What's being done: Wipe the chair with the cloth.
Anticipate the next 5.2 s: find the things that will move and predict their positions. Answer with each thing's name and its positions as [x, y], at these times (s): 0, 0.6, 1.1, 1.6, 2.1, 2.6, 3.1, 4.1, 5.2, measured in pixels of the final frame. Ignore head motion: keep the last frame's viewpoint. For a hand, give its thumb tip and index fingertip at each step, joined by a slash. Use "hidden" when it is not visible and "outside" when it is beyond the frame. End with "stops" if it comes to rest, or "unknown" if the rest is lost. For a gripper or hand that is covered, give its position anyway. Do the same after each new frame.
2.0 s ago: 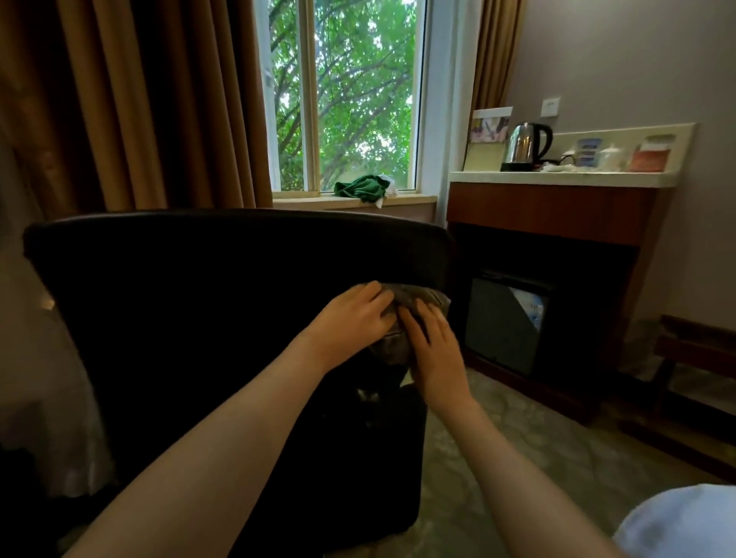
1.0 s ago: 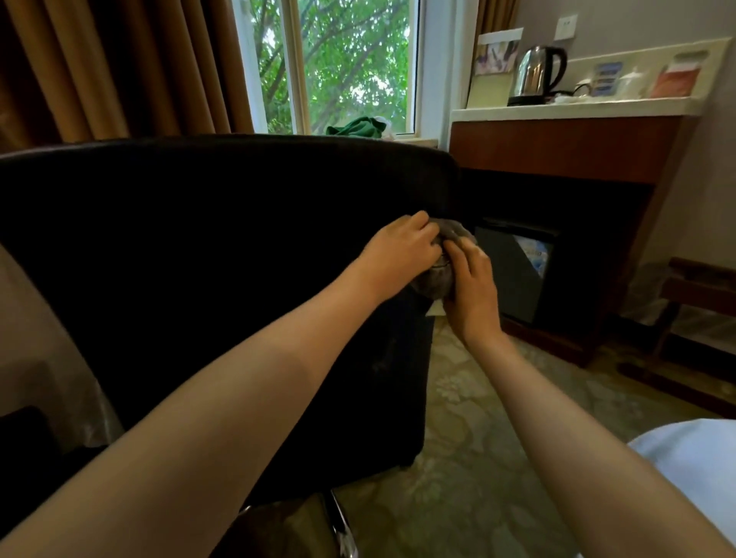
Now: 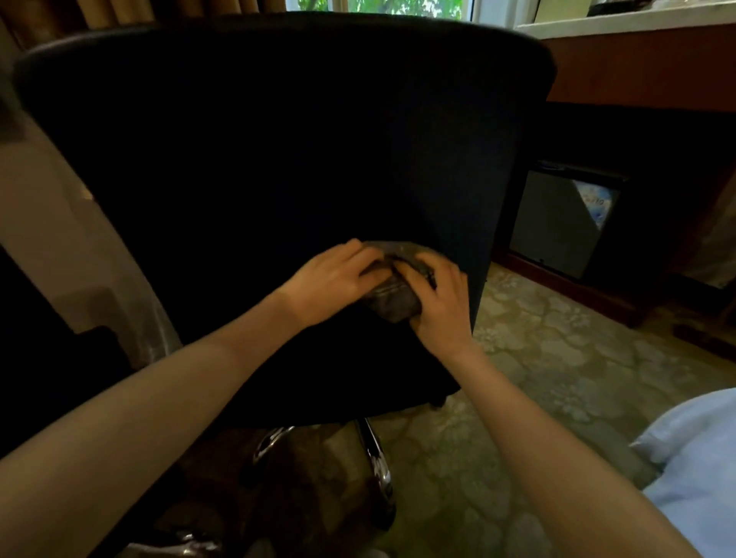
gray cloth: [396, 281] [358, 386] [449, 321] [450, 328] [375, 425] [436, 376] [568, 265] [472, 26] [382, 87]
left hand: [359, 282]/[373, 272] [331, 375]/[351, 366] [388, 332]/[420, 315] [413, 329]/[426, 321] [359, 392]/[368, 396] [413, 348]/[427, 349] [539, 234]/[549, 236] outside [348, 50]/[354, 52]
right hand: [408, 297]/[401, 258] [372, 386]/[352, 362] [471, 351]/[459, 301] [444, 333]/[453, 312] [389, 416]/[380, 403] [460, 378]/[437, 354] [591, 264]/[547, 236] [492, 35]/[472, 14] [397, 97]/[361, 81]

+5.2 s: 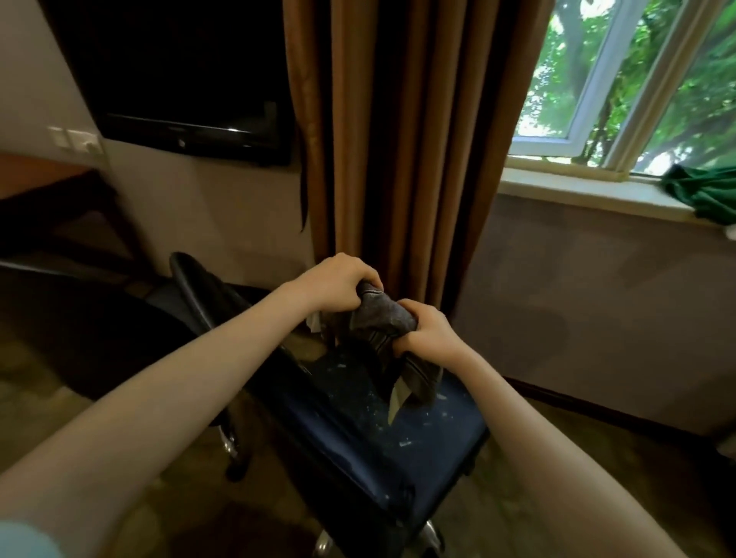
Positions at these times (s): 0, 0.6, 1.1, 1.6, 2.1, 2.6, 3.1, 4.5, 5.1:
gray cloth: [384, 334] [265, 297] [255, 335] [327, 395] [389, 437] [401, 372] [414, 457] [404, 473] [419, 428]
left hand: [359, 297]/[382, 291] [214, 326]/[196, 283] [249, 407]/[205, 367] [332, 444]/[280, 421] [331, 458]/[280, 425] [347, 440]/[285, 425] [353, 465]/[298, 434] [340, 462]/[269, 430] [357, 436]/[290, 426]
right hand: [393, 350]/[383, 312] [286, 316]/[267, 278] [295, 363]/[249, 325] [370, 423]/[318, 384] [422, 482]/[379, 445] [429, 405]/[388, 354] [448, 477]/[412, 460] [435, 503]/[401, 474] [444, 447]/[420, 423]

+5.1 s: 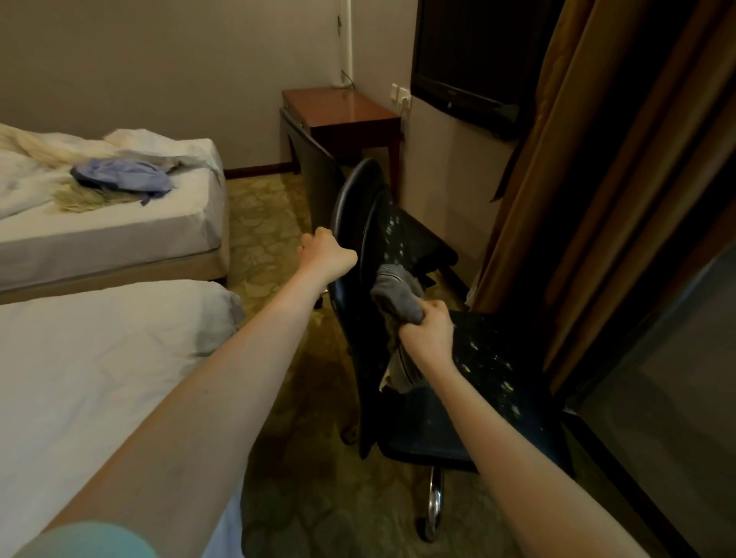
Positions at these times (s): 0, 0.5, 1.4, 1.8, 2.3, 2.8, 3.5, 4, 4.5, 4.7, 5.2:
gray cloth: [397, 301] [374, 295] [369, 218] [389, 204] [367, 256] [368, 242] [420, 200] [393, 203] [389, 185] [413, 242] [384, 194]
left hand: [351, 259]/[332, 238] [344, 254]/[324, 231] [345, 199]/[337, 190] [345, 199]/[336, 190] [335, 189]/[337, 185] [350, 202]/[339, 188] [363, 155]/[364, 127] [376, 186]/[359, 159] [373, 176]/[360, 158] [374, 179]/[361, 159] [358, 195]/[342, 173]
right hand: [401, 322]/[403, 305] [366, 278]/[363, 283] [383, 245]/[377, 233] [394, 209]/[391, 207] [380, 272]/[373, 271] [377, 261]/[370, 250] [428, 184]/[420, 181] [397, 206]/[391, 194] [393, 183]/[385, 175] [413, 222]/[408, 224] [386, 206]/[377, 190]

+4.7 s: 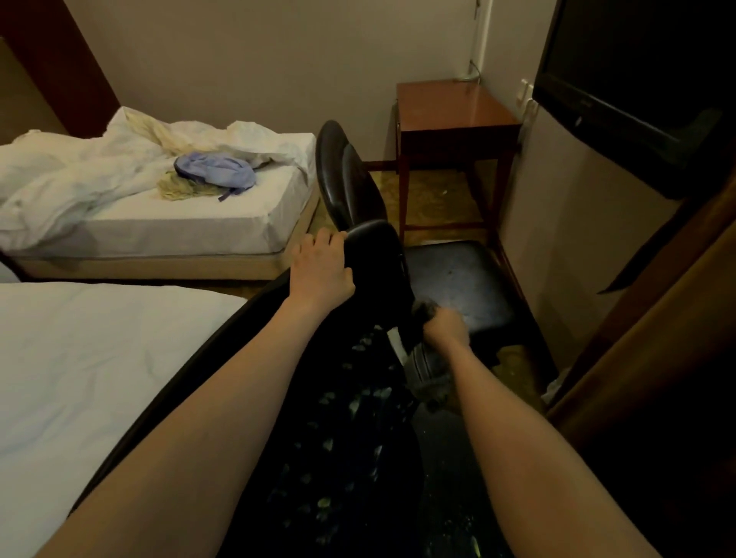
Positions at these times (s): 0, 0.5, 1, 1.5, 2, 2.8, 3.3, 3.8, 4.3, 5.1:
gray cloth: [425, 351] [372, 285] [354, 361] [279, 418] [271, 462] [260, 478] [337, 409] [373, 461] [386, 456] [403, 381]
left hand: [350, 267]/[342, 229] [302, 298]/[291, 255] [272, 344]/[253, 282] [197, 404]/[171, 360] [189, 487]/[145, 403] [187, 492]/[141, 414] [263, 483]/[269, 403] [295, 458]/[298, 406] [323, 425]/[326, 380] [357, 382]/[357, 351]
right hand: [430, 322]/[428, 317] [367, 307]/[366, 276] [361, 360]/[358, 339] [278, 457]/[263, 406] [271, 482]/[283, 430] [259, 506]/[278, 455] [338, 429]/[352, 389] [379, 466]/[384, 435] [391, 453]/[392, 436] [409, 385]/[413, 361]

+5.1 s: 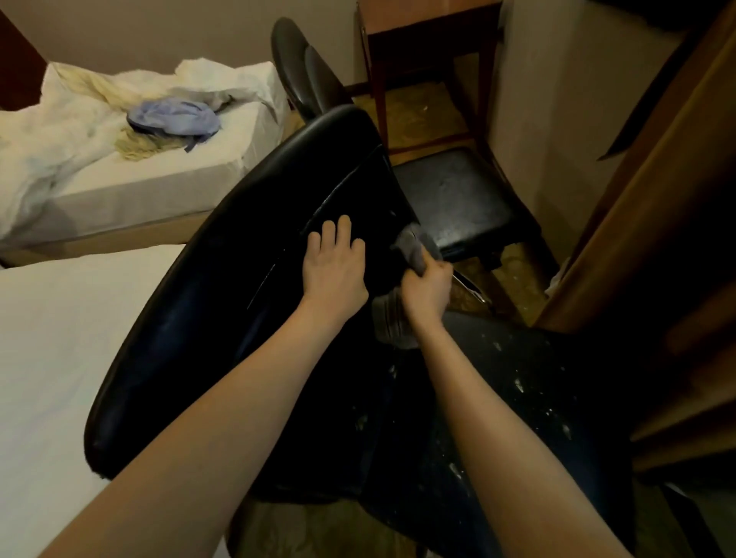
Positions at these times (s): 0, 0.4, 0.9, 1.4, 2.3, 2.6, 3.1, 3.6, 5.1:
gray cloth: [406, 270] [407, 293] [400, 216] [452, 266] [417, 272] [419, 372] [401, 339] [407, 320] [394, 442]
left hand: [359, 270]/[354, 241] [357, 260]/[355, 237] [369, 224]/[363, 170] [380, 228]/[372, 175] [371, 269]/[366, 215] [360, 324]/[356, 269] [326, 400]/[329, 341] [315, 457]/[308, 399] [280, 497]/[282, 477]
right hand: [412, 271]/[413, 249] [403, 304]/[403, 286] [398, 231]/[399, 196] [460, 264]/[466, 244] [413, 299]/[419, 268] [430, 367]/[428, 357] [399, 358]/[397, 330] [418, 338]/[407, 304] [409, 441]/[390, 444]

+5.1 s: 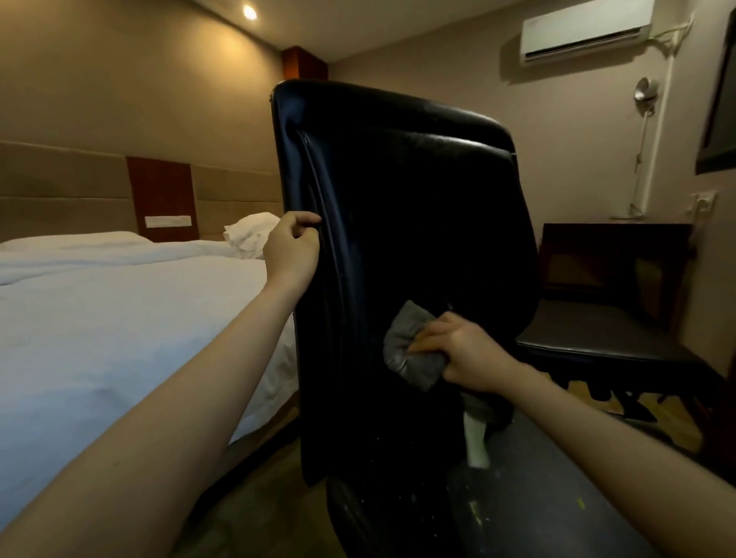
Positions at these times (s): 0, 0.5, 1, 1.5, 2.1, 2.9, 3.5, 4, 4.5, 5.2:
gray cloth: [414, 345] [369, 282] [390, 266] [437, 329] [480, 369] [456, 346] [433, 363] [402, 343] [483, 286] [453, 355]
left hand: [306, 232]/[320, 216] [311, 263]/[317, 223] [311, 298]/[311, 262] [335, 317]/[332, 291] [382, 311]/[400, 298] [336, 341]/[339, 326] [335, 346]/[337, 340] [365, 365]/[344, 355] [373, 340]/[357, 314] [373, 402]/[373, 362]
right hand: [430, 357]/[408, 346] [370, 323]/[354, 287] [400, 294]/[385, 254] [446, 342]/[430, 337] [486, 369]/[464, 351] [461, 368]/[448, 345] [429, 390]/[416, 377] [408, 365]/[394, 351] [489, 309]/[480, 281] [460, 358]/[442, 332]

